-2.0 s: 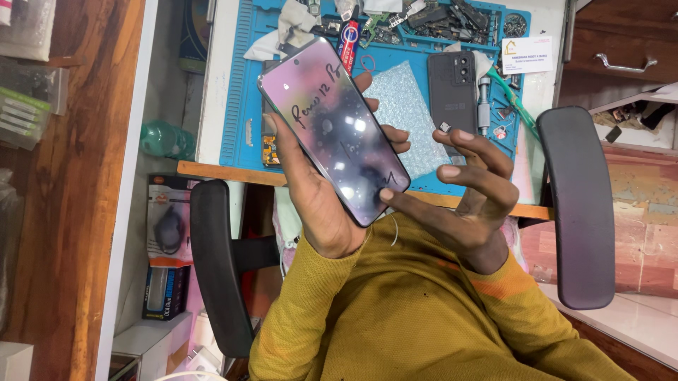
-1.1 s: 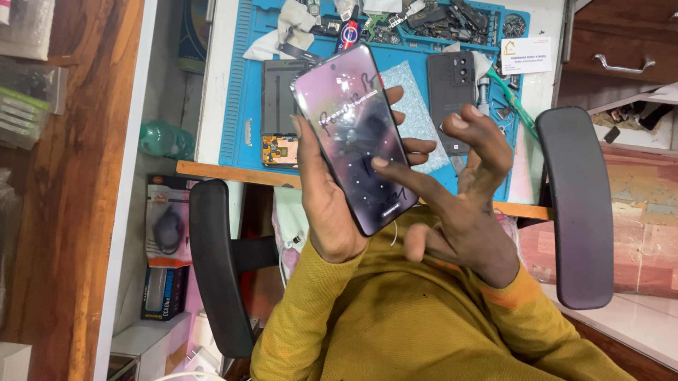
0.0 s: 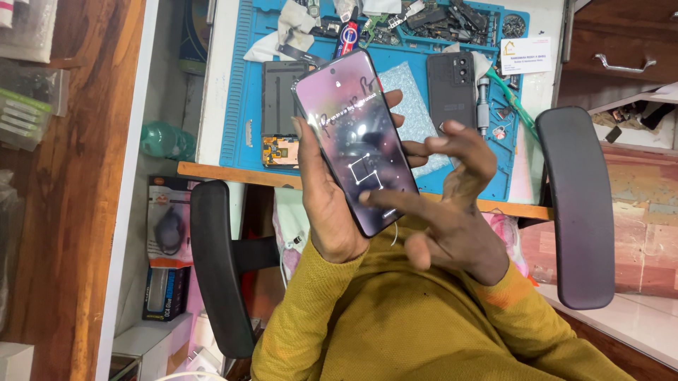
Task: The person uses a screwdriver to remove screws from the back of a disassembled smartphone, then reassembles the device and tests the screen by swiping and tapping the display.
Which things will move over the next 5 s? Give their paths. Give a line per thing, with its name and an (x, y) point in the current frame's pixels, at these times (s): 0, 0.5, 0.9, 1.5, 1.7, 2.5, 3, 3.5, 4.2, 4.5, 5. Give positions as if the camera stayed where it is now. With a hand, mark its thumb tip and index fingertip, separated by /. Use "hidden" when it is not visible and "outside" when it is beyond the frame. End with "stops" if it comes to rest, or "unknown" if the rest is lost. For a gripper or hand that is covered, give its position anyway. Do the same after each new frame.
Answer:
black smartphone with marker writing on its screen: (357, 142) (361, 144) (361, 145) (357, 143) (358, 141) (351, 129) (351, 130) (350, 129) (342, 129) stops
left hand: (287, 125)/(378, 95) (295, 120)/(392, 100) (295, 117)/(390, 98) (291, 121)/(378, 93) (289, 118)/(384, 90) (278, 109)/(375, 73) (280, 107)/(373, 74) (279, 112)/(367, 75) (274, 122)/(350, 89) (276, 126)/(369, 108) (275, 129)/(367, 106)
right hand: (408, 261)/(372, 200) (500, 203)/(433, 142) (469, 231)/(413, 171) (485, 235)/(423, 167) (478, 234)/(426, 175) (394, 216)/(411, 193) (388, 203)/(403, 215) (389, 201)/(396, 216) (386, 200)/(406, 218) (397, 190)/(421, 208) (390, 193)/(426, 224)

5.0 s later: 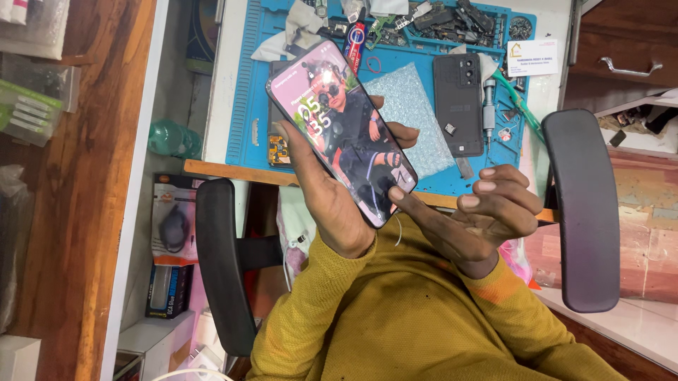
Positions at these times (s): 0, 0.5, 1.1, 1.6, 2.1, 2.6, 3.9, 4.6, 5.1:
black smartphone with marker writing on its screen: (342, 133) (342, 135) (343, 125) (324, 124) stops
left hand: (280, 130)/(372, 108) (276, 131)/(366, 110) (277, 121)/(354, 97) (271, 112)/(340, 100) (272, 108)/(334, 88) (271, 106)/(339, 94) (274, 106)/(338, 92) (274, 107)/(340, 92) (276, 107)/(345, 98)
right hand: (394, 195)/(430, 226) (401, 192)/(413, 203) (393, 186)/(400, 191) (363, 177)/(359, 172) (363, 176)/(353, 170) (365, 176)/(352, 171) (365, 178)/(351, 171) (364, 178)/(355, 167) (362, 178)/(355, 167)

